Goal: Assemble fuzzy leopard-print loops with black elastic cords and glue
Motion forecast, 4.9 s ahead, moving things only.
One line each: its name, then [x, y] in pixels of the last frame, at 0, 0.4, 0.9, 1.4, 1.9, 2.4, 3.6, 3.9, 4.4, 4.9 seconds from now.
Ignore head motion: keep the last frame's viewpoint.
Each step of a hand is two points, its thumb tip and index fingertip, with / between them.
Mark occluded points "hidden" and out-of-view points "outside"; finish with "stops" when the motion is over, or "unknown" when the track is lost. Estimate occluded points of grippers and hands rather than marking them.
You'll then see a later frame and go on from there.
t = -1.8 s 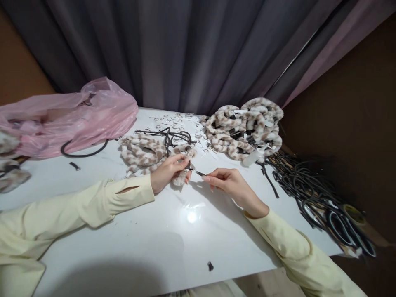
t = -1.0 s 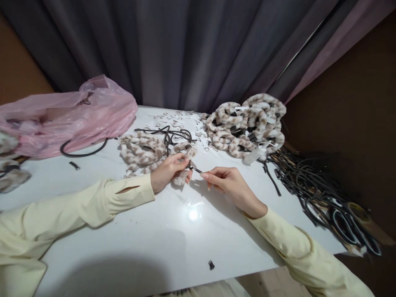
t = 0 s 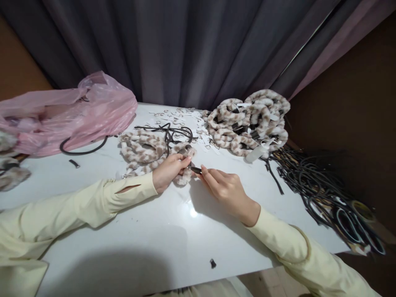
fuzzy leopard-print loop: [183, 168] [183, 167] [182, 165] [182, 165] [182, 165] [182, 166] [181, 164] [180, 162] [177, 161] [177, 160]
pink-handled thread snips: [204, 173] [202, 168] [202, 172] [208, 166] [206, 168] [207, 170] [199, 168] [196, 167] [192, 167] [192, 166]
left hand: [195, 158]/[193, 165] [192, 155]/[191, 161] [193, 154]/[189, 159] [190, 154]/[189, 158] [190, 155]/[189, 158] [191, 154]/[193, 163] [188, 154]/[188, 160] [188, 151]/[188, 157] [186, 155]/[185, 157] [186, 150]/[184, 156]
right hand: [204, 177]/[201, 171] [195, 170]/[198, 177] [198, 172]/[198, 172] [203, 168]/[204, 174] [200, 166]/[202, 178] [201, 170]/[201, 175] [195, 171]/[195, 170] [194, 171]/[193, 164] [190, 172]/[190, 169] [190, 168]/[190, 170]

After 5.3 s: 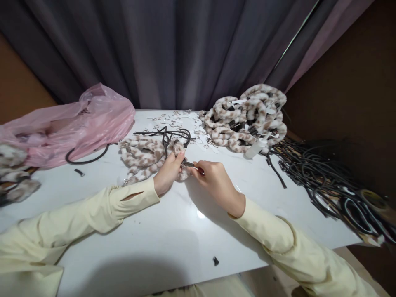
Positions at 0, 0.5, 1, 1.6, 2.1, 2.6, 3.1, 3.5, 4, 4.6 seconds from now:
fuzzy leopard-print loop: [179, 163] [180, 162] [180, 163] [181, 165] [181, 160] [228, 137] stops
pink-handled thread snips: [197, 168] [198, 167] [203, 164] [203, 164] [222, 163] outside [286, 186] [268, 175] [270, 179] [270, 179]
fuzzy leopard-print loop: [140, 166] [140, 166] [140, 166] [140, 166] [140, 166] [140, 166] [140, 166] [140, 166] [140, 166] [115, 167]
right hand: [192, 168]/[196, 177] [193, 166]/[197, 177] [195, 165]/[198, 175] [195, 165]/[195, 172] [211, 164]/[218, 173] outside [283, 183]/[280, 184] [266, 176]/[263, 174] [163, 164]/[158, 159] [146, 141]/[145, 140]

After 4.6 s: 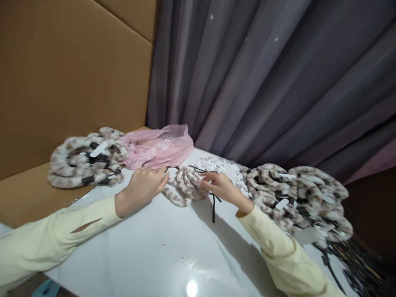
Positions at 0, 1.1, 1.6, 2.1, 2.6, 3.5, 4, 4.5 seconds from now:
fuzzy leopard-print loop: [175, 190] [153, 195] [214, 228] [229, 234] [219, 228] [229, 227] [231, 230] [226, 234]
black elastic cord: hidden [229, 159] [250, 219] [290, 237] [258, 224] [259, 246] [256, 246] [262, 230]
left hand: [164, 176]/[163, 176] [164, 178]/[165, 182] [242, 203]/[239, 216] [254, 229]/[242, 225] [254, 223]/[245, 226] [242, 236]/[245, 225] [247, 245]/[248, 232] [249, 219]/[247, 211]
right hand: [203, 178]/[200, 176] [243, 166]/[236, 157] [256, 199]/[250, 204] [275, 228]/[259, 215] [263, 232]/[250, 234] [247, 231]/[244, 231] [246, 235]/[246, 239] [262, 224]/[251, 221]

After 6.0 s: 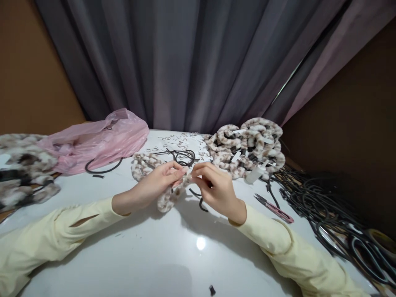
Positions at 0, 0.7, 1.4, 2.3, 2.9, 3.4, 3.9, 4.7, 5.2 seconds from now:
fuzzy leopard-print loop: [173, 192] [188, 193] [184, 198] [176, 194] [174, 197] [172, 197] [171, 198] [173, 189] [175, 190]
black elastic cord: [200, 197] [203, 203] [200, 219] [204, 189] [200, 181] [202, 182] [197, 182] stops
left hand: [188, 170]/[183, 177] [186, 190]/[188, 193] [184, 204]/[184, 203] [190, 191]/[188, 194] [191, 192]/[190, 194] [191, 183]/[190, 191] [191, 182]/[188, 193] [185, 197]/[189, 191] [185, 206]/[194, 200]
right hand: [196, 177]/[192, 182] [188, 186]/[195, 187] [188, 199]/[188, 200] [213, 194]/[208, 194] [195, 194]/[196, 197] [194, 193]/[188, 195] [192, 192]/[187, 199] [202, 187]/[192, 192] [196, 188]/[191, 195]

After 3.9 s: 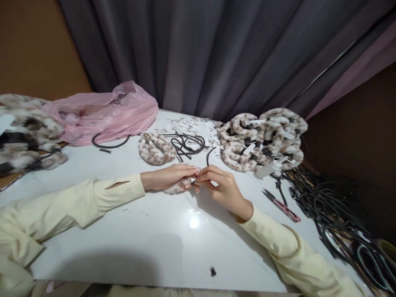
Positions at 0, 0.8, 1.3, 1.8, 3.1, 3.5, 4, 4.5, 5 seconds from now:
fuzzy leopard-print loop: [179, 182] [182, 174] [184, 175] [184, 176] [182, 181] [190, 171] [192, 171] [183, 170] [189, 174]
black elastic cord: [209, 169] [208, 166] [207, 167] [204, 169] [194, 175] [191, 191] [197, 189] [202, 195] [209, 200]
left hand: [202, 169]/[197, 179] [193, 182]/[198, 177] [193, 191]/[203, 187] [193, 192]/[202, 192] [192, 164]/[190, 163] [187, 169]/[191, 167] [194, 177]/[193, 183] [188, 178]/[189, 185] [189, 187]/[206, 187]
right hand: [202, 179]/[197, 185] [213, 175]/[202, 179] [206, 175]/[200, 181] [201, 178]/[195, 183] [190, 177]/[188, 181] [195, 184]/[206, 199] [201, 176]/[209, 187] [214, 186]/[210, 193] [208, 174]/[203, 181]

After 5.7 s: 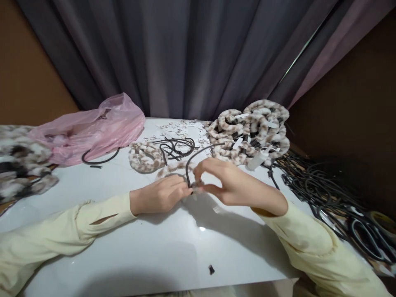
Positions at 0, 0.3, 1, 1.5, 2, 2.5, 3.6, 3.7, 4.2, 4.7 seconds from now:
fuzzy leopard-print loop: [176, 177] [179, 182] [184, 176] [184, 173] [184, 169] [177, 174] [184, 172] [185, 174] [187, 177] [182, 174]
black elastic cord: [189, 163] [189, 177] [182, 169] [184, 170] [184, 169] [177, 169] [185, 176] [186, 179] [188, 171] [184, 174]
left hand: [186, 196]/[187, 201] [185, 202]/[186, 208] [184, 185]/[189, 186] [189, 185]/[185, 184] [184, 167]/[184, 174] [182, 157]/[174, 168] [184, 172]/[181, 183] [187, 174]/[183, 184] [190, 175]/[183, 183] [186, 170]/[181, 169]
right hand: [200, 185]/[196, 180] [192, 198]/[197, 201] [192, 184]/[184, 180] [192, 181]/[186, 180] [193, 174]/[186, 168] [181, 179]/[179, 170] [194, 177]/[189, 178] [193, 175]/[187, 175] [199, 172]/[186, 161] [186, 180]/[186, 174]

